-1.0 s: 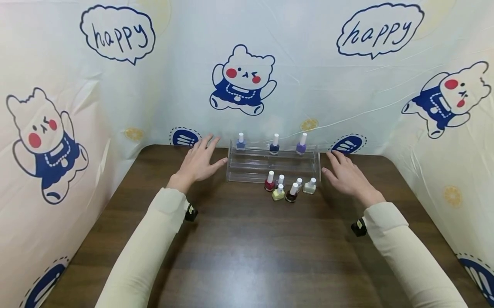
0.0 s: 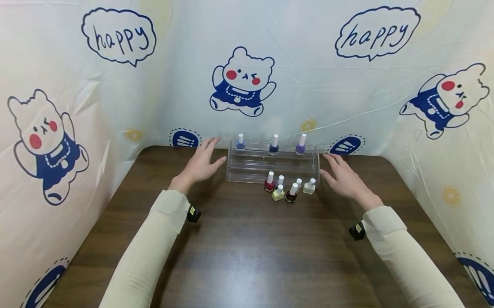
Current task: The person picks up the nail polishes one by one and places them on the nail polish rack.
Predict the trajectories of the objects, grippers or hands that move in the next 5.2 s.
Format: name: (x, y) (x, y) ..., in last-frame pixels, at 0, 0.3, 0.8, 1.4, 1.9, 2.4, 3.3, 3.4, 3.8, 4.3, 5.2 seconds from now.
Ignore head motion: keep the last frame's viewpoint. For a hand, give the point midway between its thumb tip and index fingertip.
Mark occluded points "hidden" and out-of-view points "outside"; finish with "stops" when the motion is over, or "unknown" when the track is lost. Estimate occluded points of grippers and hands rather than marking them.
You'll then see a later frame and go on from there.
left hand: (216, 147) (216, 147) (216, 149) (217, 151) (218, 153) (221, 157) stops
right hand: (316, 163) (315, 164) (311, 166) (309, 170) (307, 174) (305, 176) (303, 180) stops

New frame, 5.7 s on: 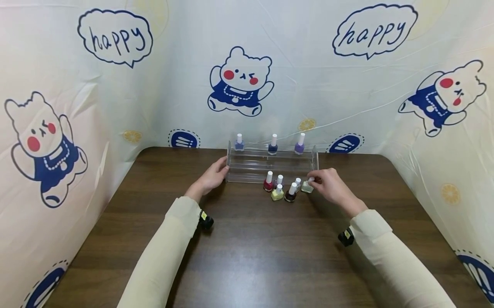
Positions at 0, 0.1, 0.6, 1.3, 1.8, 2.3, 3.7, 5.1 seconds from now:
pale green nail polish bottle: (308, 186) (308, 185) (308, 185) (309, 182) (309, 180) (309, 178) (307, 169) (306, 161)
right hand: (301, 181) (301, 181) (301, 180) (301, 177) (302, 174) (303, 172) (301, 163) (301, 156)

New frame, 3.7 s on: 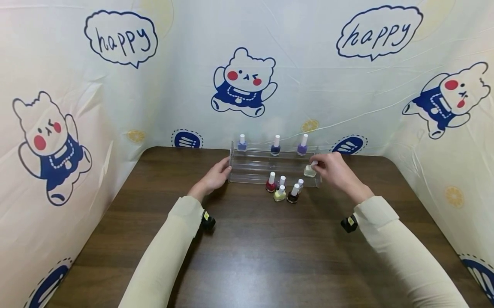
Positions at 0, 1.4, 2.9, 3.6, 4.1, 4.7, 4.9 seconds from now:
pale green nail polish bottle: (310, 170) (309, 162) (308, 161) (306, 161) stops
right hand: (304, 164) (304, 156) (302, 155) (299, 156) stops

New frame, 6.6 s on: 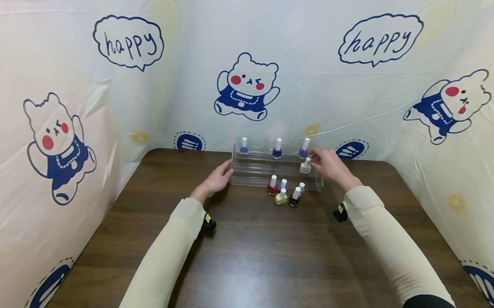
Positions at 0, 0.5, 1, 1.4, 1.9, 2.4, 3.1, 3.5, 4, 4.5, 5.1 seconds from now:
right hand: (302, 160) (306, 160) (307, 163) (307, 165) (305, 168) (304, 171) (300, 175) (298, 178) (296, 181) stops

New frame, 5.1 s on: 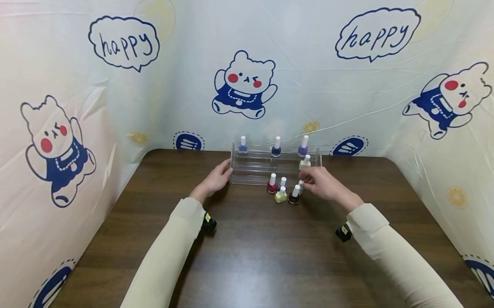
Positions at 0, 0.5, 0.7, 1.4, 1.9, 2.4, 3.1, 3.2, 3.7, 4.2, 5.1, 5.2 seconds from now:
clear nail polish bottle: (300, 188) (300, 188) (300, 188) (300, 188) (301, 188) (300, 187) (301, 186) (301, 186) (302, 185) (303, 184) (305, 181) (306, 180)
right hand: (294, 182) (293, 183) (292, 184) (292, 184) (292, 183) (293, 182) (294, 181) (294, 181) (295, 181) (296, 180) (299, 175) (300, 174)

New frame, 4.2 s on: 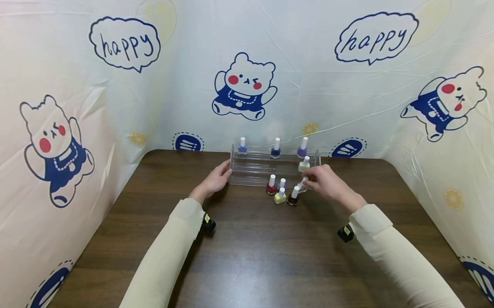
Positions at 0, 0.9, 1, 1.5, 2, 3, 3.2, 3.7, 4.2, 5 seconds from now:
clear nail polish bottle: (303, 186) (304, 182) (305, 181) stops
right hand: (296, 181) (298, 176) (299, 175) (302, 171) stops

